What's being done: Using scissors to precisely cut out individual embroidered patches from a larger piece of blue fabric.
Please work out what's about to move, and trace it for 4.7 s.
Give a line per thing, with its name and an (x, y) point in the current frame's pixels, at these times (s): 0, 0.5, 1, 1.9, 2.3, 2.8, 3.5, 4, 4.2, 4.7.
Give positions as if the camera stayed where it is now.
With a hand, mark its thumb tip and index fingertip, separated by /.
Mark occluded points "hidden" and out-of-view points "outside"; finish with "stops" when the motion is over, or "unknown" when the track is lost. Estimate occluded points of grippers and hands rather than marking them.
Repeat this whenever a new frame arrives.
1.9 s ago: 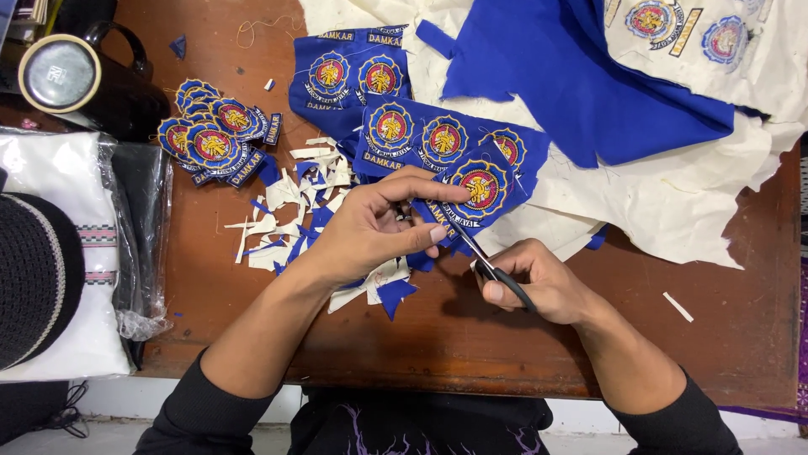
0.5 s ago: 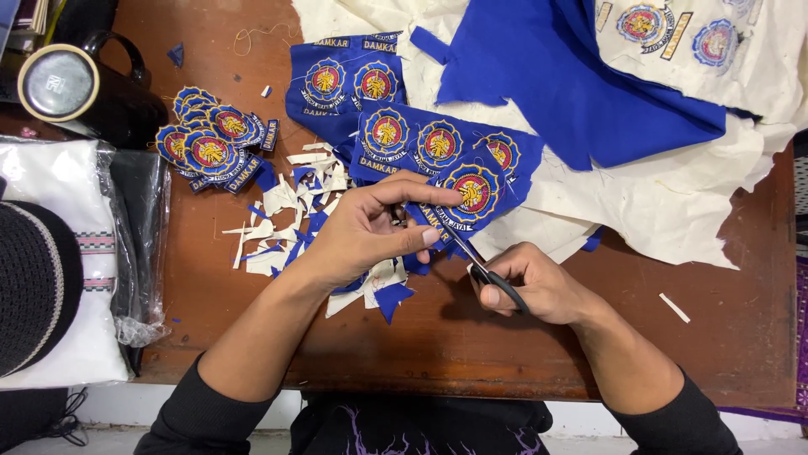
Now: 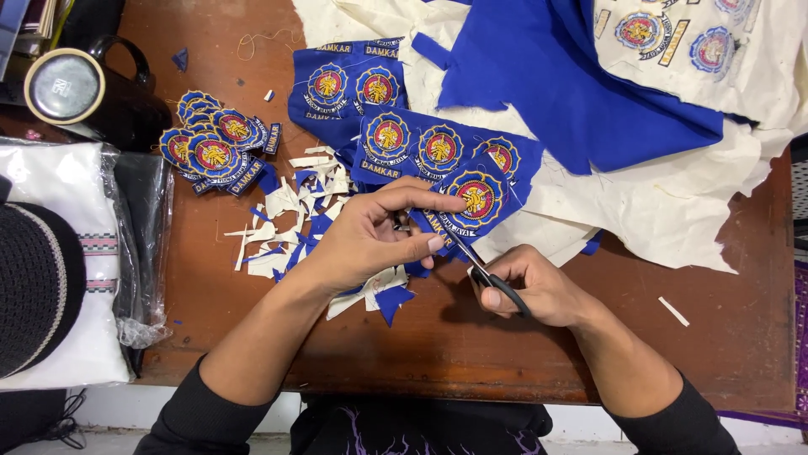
black-handled scissors: (484, 272) (482, 270) (482, 270) (479, 270) (482, 271) (483, 268) (501, 277) (487, 279) stops
blue fabric piece with a single embroidered patch: (472, 202) (470, 202) (469, 201) (471, 205) (463, 193) (463, 188) (465, 190) (474, 203) (478, 208) (479, 213)
left hand: (444, 244)/(458, 202) (440, 241)/(454, 199) (440, 240)/(452, 198) (439, 249)/(454, 203) (434, 235)/(445, 189) (428, 231)/(441, 187) (433, 231)/(445, 183) (442, 246)/(455, 198) (445, 250)/(458, 205) (446, 254)/(461, 208)
right hand: (476, 298)/(509, 318) (474, 298)/(507, 318) (470, 294)/(506, 316) (472, 294)/(506, 313) (473, 295)/(504, 316) (476, 290)/(506, 315) (509, 305)/(522, 331) (478, 300)/(506, 328) (476, 300)/(501, 324) (476, 302)/(504, 321)

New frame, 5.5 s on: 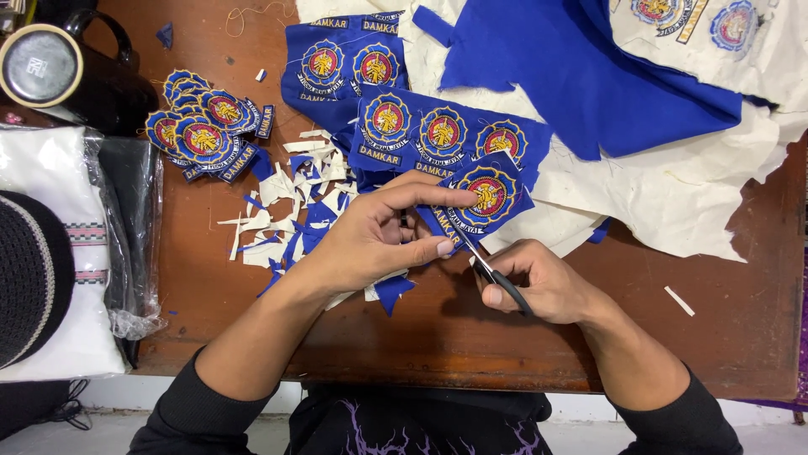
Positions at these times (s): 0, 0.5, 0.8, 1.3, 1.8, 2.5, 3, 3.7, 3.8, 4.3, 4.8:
black-handled scissors: (489, 269) (489, 269) (488, 269) (488, 269) (487, 269) (483, 274) (537, 238) (551, 260) (552, 261) (541, 247) (511, 269)
blue fabric piece with a single embroidered patch: (485, 200) (485, 200) (484, 199) (485, 201) (485, 202) (449, 150) (486, 193) (495, 228) (494, 230) (466, 214) (427, 191)
left hand: (447, 244)/(464, 195) (448, 244)/(465, 195) (449, 243)/(464, 194) (449, 246)/(466, 197) (449, 248)/(466, 199) (432, 205)/(429, 147) (466, 248)/(468, 196) (465, 242)/(472, 242) (470, 249)/(471, 248) (473, 244)/(466, 221) (446, 224)/(436, 193)
right hand: (478, 294)/(510, 312) (476, 297)/(510, 310) (477, 297)/(508, 311) (478, 295)/(507, 311) (478, 295)/(512, 308) (473, 301)/(495, 316) (482, 263)/(482, 234) (487, 262)/(500, 255) (488, 258)/(500, 255) (494, 241)/(501, 238) (488, 308)/(511, 316)

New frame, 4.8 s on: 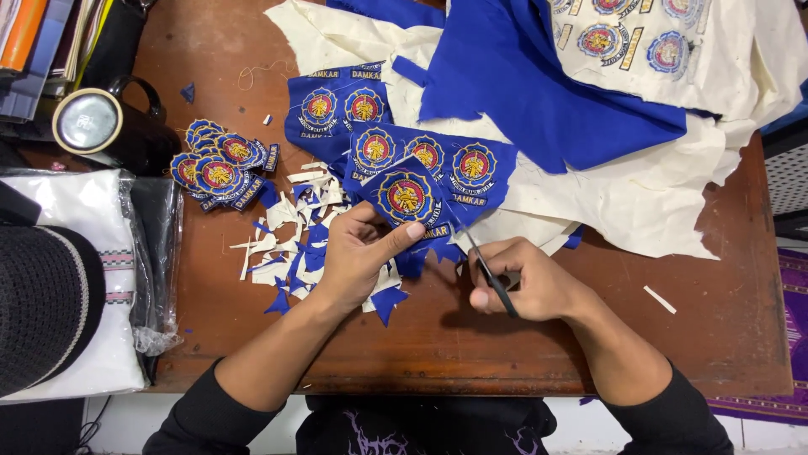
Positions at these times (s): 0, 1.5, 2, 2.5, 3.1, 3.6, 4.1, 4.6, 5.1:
black-handled scissors: (485, 265) (475, 287) (465, 299) (466, 298) (462, 279) (459, 275) (460, 278) (469, 278) (471, 281)
blue fabric piece with a single embroidered patch: (407, 201) (430, 230) (423, 244) (421, 249) (429, 226) (416, 237) (414, 247) stops
left hand: (423, 228)/(415, 203) (439, 255)/(438, 241) (438, 269)/(437, 265) (436, 268)/(441, 272) (416, 269)/(364, 168) (439, 249)/(409, 217) (435, 245)/(431, 247) (438, 254)/(435, 247) (439, 265)/(435, 253)
right hand: (466, 299)/(489, 308) (454, 311)/(462, 322) (443, 314)/(448, 334) (435, 315)/(446, 339) (436, 287)/(455, 299) (437, 285)/(462, 296) (435, 286)/(467, 304) (443, 294)/(472, 317) (447, 301)/(487, 311)

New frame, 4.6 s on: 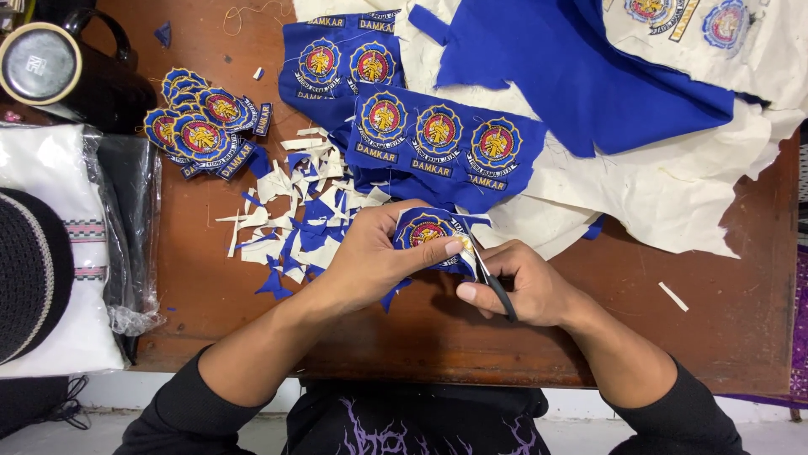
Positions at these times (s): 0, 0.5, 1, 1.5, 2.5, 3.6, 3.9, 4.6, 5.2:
black-handled scissors: (486, 274) (487, 276) (482, 277) (481, 281) (482, 283) (484, 288) (485, 290) (490, 295) (482, 293)
blue fabric piece with a single embroidered patch: (428, 239) (428, 242) (426, 241) (425, 243) (427, 243) (428, 254) (430, 256) (429, 262) (428, 251)
left hand: (455, 247)/(450, 238) (456, 260)/(451, 244) (457, 257)/(451, 244) (447, 258)/(444, 246) (457, 255)/(452, 243) (448, 247)/(453, 245) (447, 249)/(452, 247) (446, 256)/(452, 256) (440, 245)/(441, 247)
right hand: (456, 291)/(486, 316) (460, 299)/(502, 310) (460, 301)/(496, 315) (457, 298)/(488, 315) (455, 296)/(484, 316) (461, 308)/(491, 319) (464, 309)/(491, 320) (460, 313)/(490, 323) (449, 311)/(469, 326)

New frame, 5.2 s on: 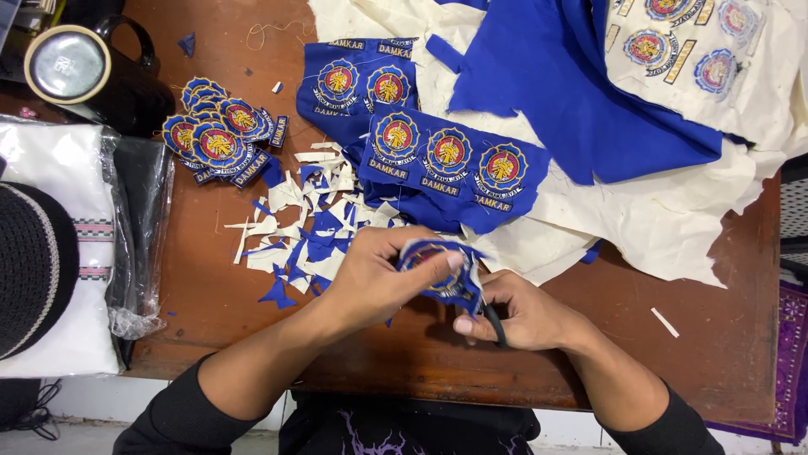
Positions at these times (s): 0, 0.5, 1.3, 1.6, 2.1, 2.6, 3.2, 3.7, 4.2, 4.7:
black-handled scissors: (487, 310) (482, 301) (488, 296) (481, 294) (481, 293) (478, 285) (487, 298) stops
blue fabric piece with a single embroidered patch: (438, 267) (434, 258) (427, 254) (425, 253) (430, 258) (440, 257) (437, 268) stops
left hand: (450, 261)/(451, 263) (458, 246)/(452, 251) (446, 239)/(443, 241) (446, 238)/(439, 244) (451, 243)/(447, 250) (445, 237)/(456, 241) (450, 253)/(455, 262) (451, 254)/(459, 261) stops
right hand: (455, 326)/(473, 342) (451, 330)/(485, 343) (461, 315)/(489, 333) (458, 317)/(492, 331) (454, 310)/(494, 323) (454, 305)/(501, 323) (464, 320)/(496, 351) (466, 319)/(495, 345) stops

